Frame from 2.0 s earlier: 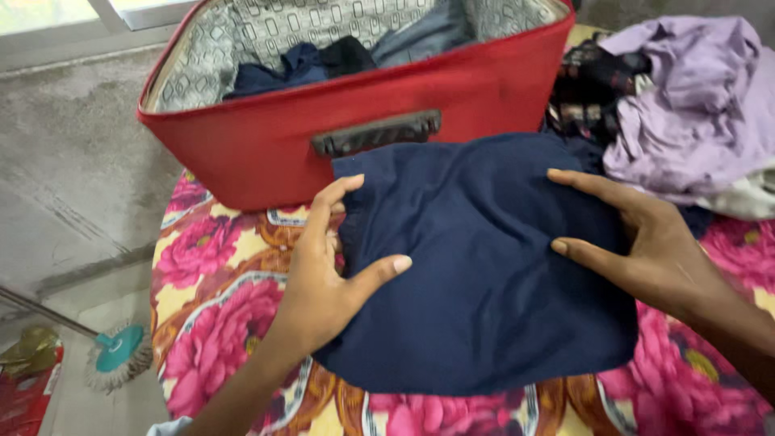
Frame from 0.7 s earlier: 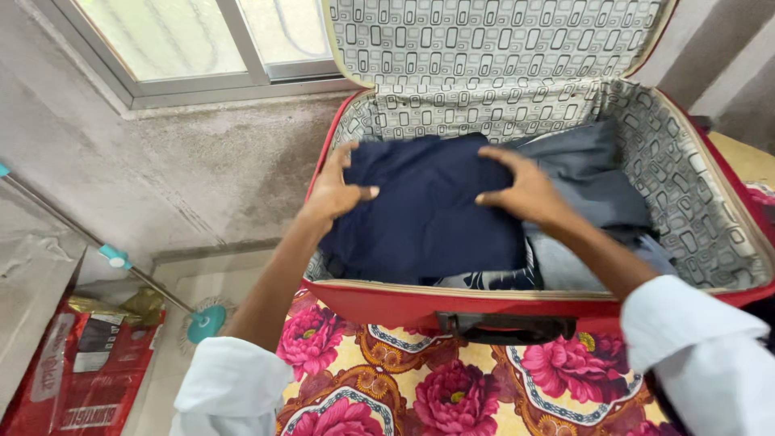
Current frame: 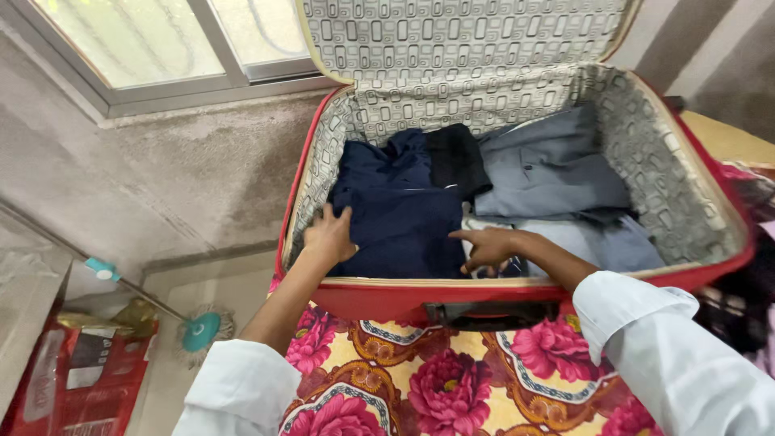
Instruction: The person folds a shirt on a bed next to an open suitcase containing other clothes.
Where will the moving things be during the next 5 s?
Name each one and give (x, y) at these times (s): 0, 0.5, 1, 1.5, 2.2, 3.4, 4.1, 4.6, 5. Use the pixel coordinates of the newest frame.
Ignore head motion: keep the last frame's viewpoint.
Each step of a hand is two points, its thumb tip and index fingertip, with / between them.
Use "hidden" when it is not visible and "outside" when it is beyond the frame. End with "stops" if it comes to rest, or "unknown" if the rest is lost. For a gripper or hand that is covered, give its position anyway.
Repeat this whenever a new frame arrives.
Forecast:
red suitcase: (496, 224) (480, 226) (486, 252) (498, 278) (483, 319) stops
lilac printed shirt: outside outside outside outside outside outside outside outside (765, 434)
left hand: (357, 250)/(348, 207) (447, 253)/(432, 235) (476, 249)/(465, 255) (503, 276)/(485, 245) outside outside outside outside/(651, 378) (633, 431)/(647, 401)
right hand: (467, 272)/(455, 234) (573, 251)/(575, 242) (610, 313)/(626, 258) (671, 340)/(691, 289) outside/(679, 428) outside outside outside outside

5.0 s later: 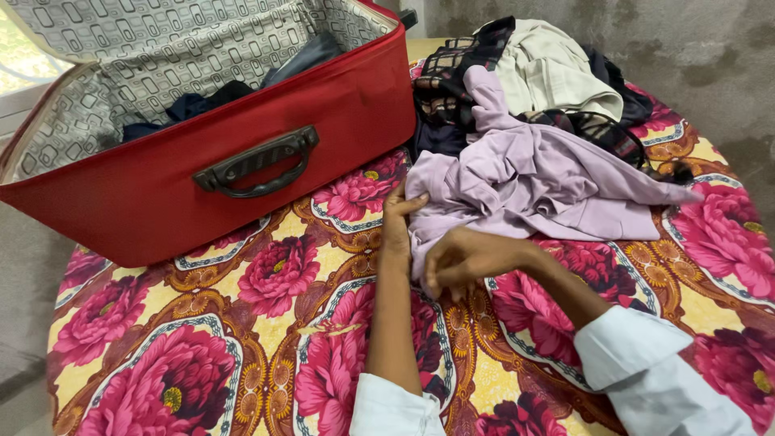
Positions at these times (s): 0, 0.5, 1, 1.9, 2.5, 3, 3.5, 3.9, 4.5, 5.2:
lilac printed shirt: (527, 182) (530, 183) (529, 183) (531, 188) (533, 184) (527, 195) (519, 196) (522, 190) (515, 222) (502, 202)
left hand: (424, 199)/(424, 175) (397, 195)/(383, 173) (419, 181)/(402, 179) (419, 206)/(421, 172) (473, 235)/(458, 174) (461, 227)/(472, 208) (462, 239)/(478, 221) (448, 209)/(453, 171) (470, 238)/(479, 231) (409, 189)/(411, 183)
right hand: (439, 282)/(436, 292) (494, 213)/(480, 187) (508, 195)/(508, 187) (532, 181)/(523, 168) (492, 210)/(483, 206) (523, 188)/(506, 168) (511, 204)/(501, 187) (499, 208)/(499, 199) (498, 187)/(504, 163) (610, 138)/(612, 135)

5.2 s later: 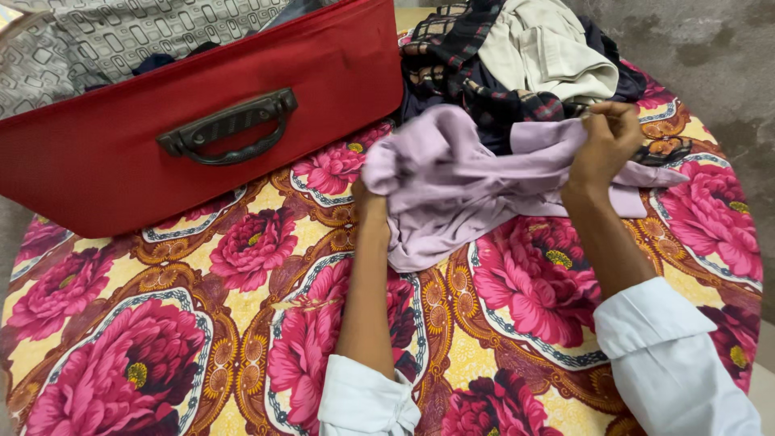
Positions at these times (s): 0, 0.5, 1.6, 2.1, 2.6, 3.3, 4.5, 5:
lilac printed shirt: (484, 182) (472, 192) (481, 233) (492, 237) (457, 215) (485, 200) (525, 161) (555, 130)
left hand: (389, 166)/(391, 161) (404, 158)/(404, 150) (461, 239)/(467, 202) (472, 239)/(500, 219) (387, 146)/(390, 102) (362, 188)/(366, 158) (541, 208)/(476, 39) (505, 145)/(477, 39)
right hand: (592, 114)/(595, 111) (448, 203)/(443, 170) (474, 149)/(469, 119) (497, 199)/(455, 181) (489, 187)/(491, 164) (637, 81)/(650, 61) (572, 119)/(577, 63) (538, 172)/(593, 45)

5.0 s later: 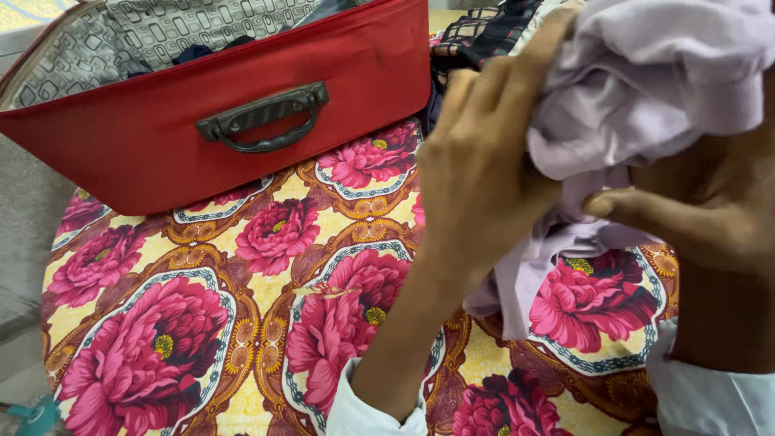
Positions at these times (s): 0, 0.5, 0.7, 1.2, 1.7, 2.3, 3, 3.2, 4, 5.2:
lilac printed shirt: (612, 133) (404, 146) (396, 153) (477, 277) (486, 313) (478, 312) (480, 317) (481, 317) (482, 312) (494, 320)
dark plaid scarf: (475, 42) (475, 42) (475, 42) (475, 42) (475, 42) (534, 161) (538, 173) (537, 179) (541, 87) (541, 87)
left hand: (557, 146)/(545, 36) (346, 79)/(299, 60) (289, 88)/(263, 69) (433, 147)/(398, 101) (439, 227)/(431, 184) (409, 189)/(413, 173) (422, 197)/(430, 179) (428, 196)/(434, 178) (434, 199)/(436, 177) (438, 171)/(431, 148)
right hand: (586, 176)/(659, 49) (522, 273)/(489, 234) (559, 269)/(533, 233) (515, 241)/(513, 227) (478, 261)/(466, 144) (551, 260)/(517, 187) (554, 231)/(535, 218) (558, 257)/(532, 239) (541, 159)/(536, 143) (564, 207)/(523, 187)

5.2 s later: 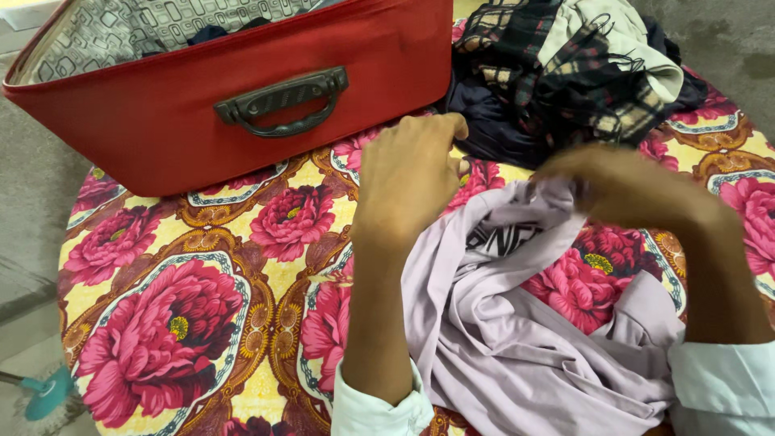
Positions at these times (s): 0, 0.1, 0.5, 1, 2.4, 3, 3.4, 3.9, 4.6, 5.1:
lilac printed shirt: (509, 315) (509, 315) (518, 318) (522, 331) (477, 288) (487, 296) stops
left hand: (461, 162)/(455, 137) (462, 176)/(462, 145) (475, 177)/(482, 166) (522, 223)/(530, 205) (365, 202)/(364, 184) (380, 192)/(364, 173) (380, 195)/(384, 184) (364, 201)/(382, 179) (380, 190)/(377, 180) (377, 189)/(374, 178)
right hand: (586, 203)/(544, 181) (560, 240)/(516, 192) (551, 240)/(548, 227) (543, 292)/(537, 270) (503, 186)/(496, 192) (512, 194)/(503, 169) (521, 186)/(501, 171) (517, 180)/(523, 169) (529, 175)/(532, 159) (521, 181)/(513, 169)

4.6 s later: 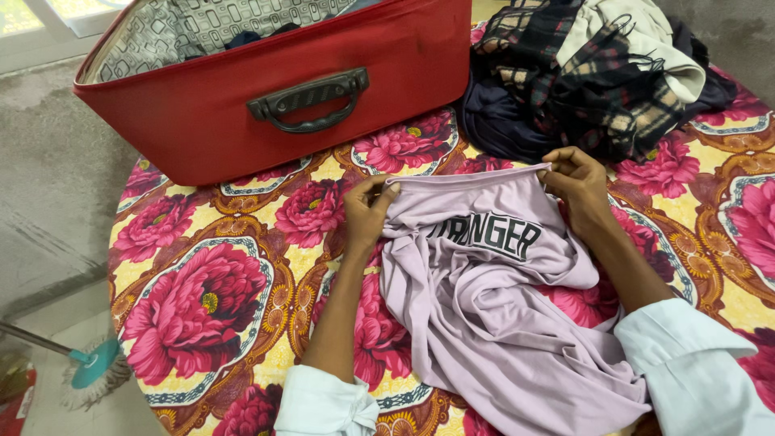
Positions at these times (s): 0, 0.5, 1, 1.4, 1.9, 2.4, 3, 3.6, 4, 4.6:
lilac printed shirt: (490, 291) (493, 290) (494, 292) (493, 290) (494, 293) (493, 293) (493, 297) (501, 292) (517, 318) (463, 304)
left hand: (396, 187)/(393, 178) (393, 186)/(391, 175) (387, 185)/(385, 176) (384, 180)/(386, 177) (391, 184)/(390, 187) (404, 195)/(400, 194) (403, 198)/(398, 193) (382, 170)/(380, 175) (396, 227)/(394, 224) (283, 184)/(289, 190)
right hand: (543, 176)/(546, 161) (534, 182)/(526, 170) (540, 172)/(535, 167) (542, 168)/(538, 162) (533, 177)/(530, 175) (517, 193)/(519, 190) (510, 214)/(507, 196) (536, 175)/(532, 161) (589, 232)/(562, 226) (544, 174)/(518, 158)

